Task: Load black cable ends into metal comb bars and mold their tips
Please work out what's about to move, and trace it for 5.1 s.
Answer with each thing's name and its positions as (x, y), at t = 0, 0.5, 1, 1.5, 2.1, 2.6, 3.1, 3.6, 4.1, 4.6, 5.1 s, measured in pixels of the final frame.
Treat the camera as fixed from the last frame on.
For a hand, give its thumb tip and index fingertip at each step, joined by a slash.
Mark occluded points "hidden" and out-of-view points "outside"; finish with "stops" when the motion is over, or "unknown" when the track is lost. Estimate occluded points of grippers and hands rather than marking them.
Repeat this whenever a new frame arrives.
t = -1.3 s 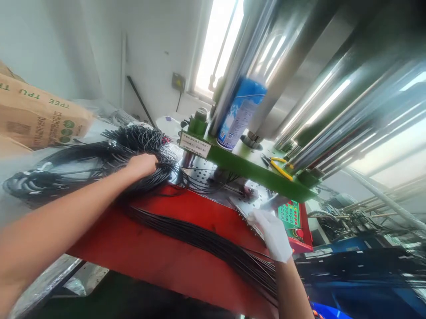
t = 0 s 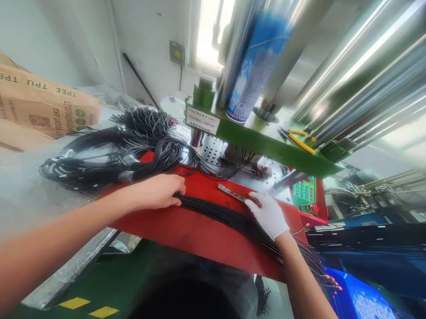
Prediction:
metal comb bar: (238, 196) (251, 198) stops
bunch of black cables with orange tips: hidden (196, 188) (193, 188) (186, 181) (184, 188) (178, 191) (178, 192) (186, 195) (268, 210) (281, 253) (270, 242)
left hand: (179, 204)/(180, 199) (187, 184)/(182, 188) (184, 181)/(182, 187) (165, 199)/(166, 189) (155, 197)/(152, 197) (157, 192)/(155, 193) (153, 194)/(158, 190) (166, 195)/(167, 193) (240, 219)/(231, 221) (296, 279)/(277, 282) (272, 253)/(269, 264)
right hand: (249, 201)/(249, 195) (214, 196)/(215, 188) (209, 193)/(207, 190) (211, 182)/(209, 176) (210, 191)/(207, 188) (195, 205)/(195, 200) (199, 198)/(196, 192) (204, 211)/(199, 205) (324, 225)/(321, 215) (278, 235)/(275, 240) (305, 213)/(286, 202)

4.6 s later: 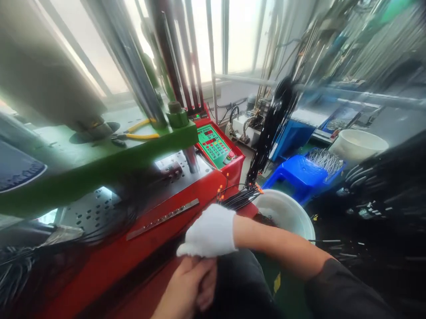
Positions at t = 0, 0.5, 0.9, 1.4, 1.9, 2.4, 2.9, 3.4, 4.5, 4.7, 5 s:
metal comb bar: (164, 219) (164, 219) (164, 219) (164, 219) (164, 219) (164, 219) (164, 219) (164, 219) (164, 219) (164, 219) (155, 228)
bunch of black cables with orange tips: (203, 248) (191, 249) (169, 264) (146, 266) (153, 257) (144, 260) (164, 280) (116, 273) (110, 283) (110, 285) (109, 307)
left hand: (215, 262)/(217, 271) (195, 260)/(202, 267) (182, 253)/(184, 266) (133, 239)/(147, 231) (144, 250)/(162, 239) (150, 253)/(162, 242) (175, 256)/(185, 269) (127, 247)/(129, 245) unknown
right hand: (188, 240)/(198, 238) (179, 208)/(175, 205) (157, 254)/(144, 237) (155, 294)/(167, 306) (152, 281)/(160, 294) (160, 285)/(165, 282) (152, 257)/(138, 238) (216, 220)/(215, 202) (268, 156)/(263, 151) (209, 189)/(208, 183) (172, 225)/(178, 218)

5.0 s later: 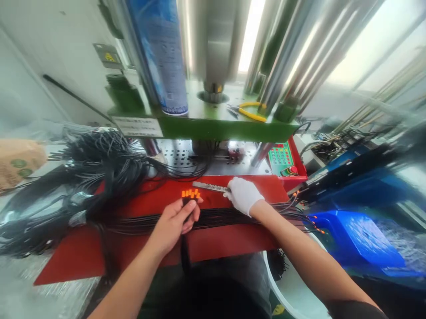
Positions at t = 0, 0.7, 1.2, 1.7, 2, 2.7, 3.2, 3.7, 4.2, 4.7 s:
metal comb bar: (216, 188) (242, 187) (240, 185) (244, 185) (242, 186) (243, 182) (238, 187) (242, 189) (238, 187) (234, 188)
bunch of black cables with orange tips: (186, 220) (207, 226) (214, 231) (218, 237) (218, 238) (218, 233) (220, 233) stops
left hand: (196, 201)/(201, 203) (221, 213)/(215, 220) (231, 223)/(224, 225) (232, 223)/(231, 235) (233, 222)/(228, 236) (230, 214)/(223, 219) (232, 219)/(226, 221) (226, 216)/(229, 217) (226, 214)/(222, 220) (226, 216)/(221, 226)
right hand: (227, 194)/(231, 191) (246, 188)/(238, 204) (239, 195)/(228, 182) (241, 196)/(230, 181) (240, 197)/(229, 182) (243, 195)/(232, 181) (239, 200)/(227, 186) (241, 200)/(231, 187) (241, 202)/(229, 187) (238, 205)/(226, 189)

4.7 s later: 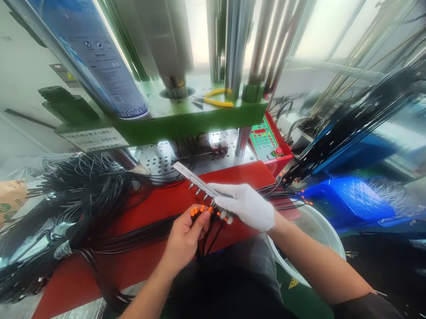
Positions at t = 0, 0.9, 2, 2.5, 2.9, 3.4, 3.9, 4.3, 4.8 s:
metal comb bar: (203, 186) (207, 189) (212, 191) (207, 192) (207, 193) (206, 195) (219, 184) (212, 191) (212, 191)
left hand: (209, 213)/(207, 224) (204, 214)/(205, 218) (195, 207)/(203, 206) (198, 212)/(206, 212) (202, 215)/(208, 211) (206, 214)/(211, 213) (193, 206)/(197, 208) (195, 209)/(204, 209) (199, 213)/(205, 207)
right hand: (216, 201)/(205, 188) (214, 212)/(206, 203) (214, 213)/(209, 202) (211, 215)/(205, 187) (211, 216)/(204, 188) (211, 214)/(206, 186) (223, 205)/(215, 182) (218, 214)/(207, 188) (217, 214)/(206, 189)

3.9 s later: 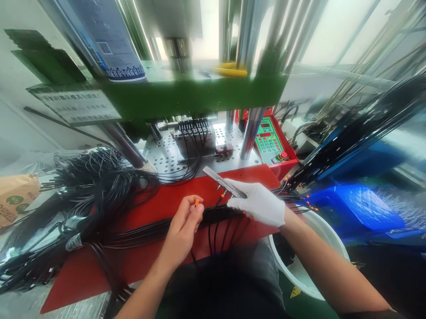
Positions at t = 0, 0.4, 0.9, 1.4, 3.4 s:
metal comb bar: (226, 184) (220, 191) (219, 191) (217, 193) (229, 194)
bunch of black cables with molded tips: (196, 158) (196, 158) (196, 158) (196, 158) (183, 166)
left hand: (200, 205)/(204, 207) (202, 208)/(210, 209) (206, 212)/(211, 207) (207, 209)/(211, 207) (186, 183)/(181, 187)
right hand: (230, 206)/(222, 183) (225, 214)/(215, 188) (224, 214)/(213, 189) (223, 213)/(216, 186) (218, 120)/(216, 127)

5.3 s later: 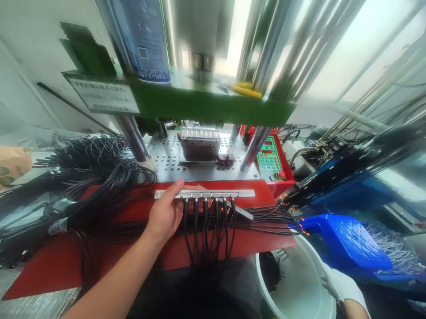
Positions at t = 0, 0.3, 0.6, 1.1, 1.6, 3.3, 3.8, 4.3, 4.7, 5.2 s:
metal comb bar: (205, 193) (214, 196) (218, 204) (239, 213) (262, 197) (276, 208) (232, 197) (200, 188) (148, 187) (135, 199)
bunch of black cables with molded tips: (205, 235) (209, 236) (204, 239) (197, 238) (201, 223) (229, 268) (169, 219) (121, 179) stops
left hand: (183, 182)/(201, 187) (193, 180)/(210, 187) (196, 181)/(214, 191) (197, 181)/(214, 193) (211, 188)/(222, 198) (224, 271)/(201, 309) unknown

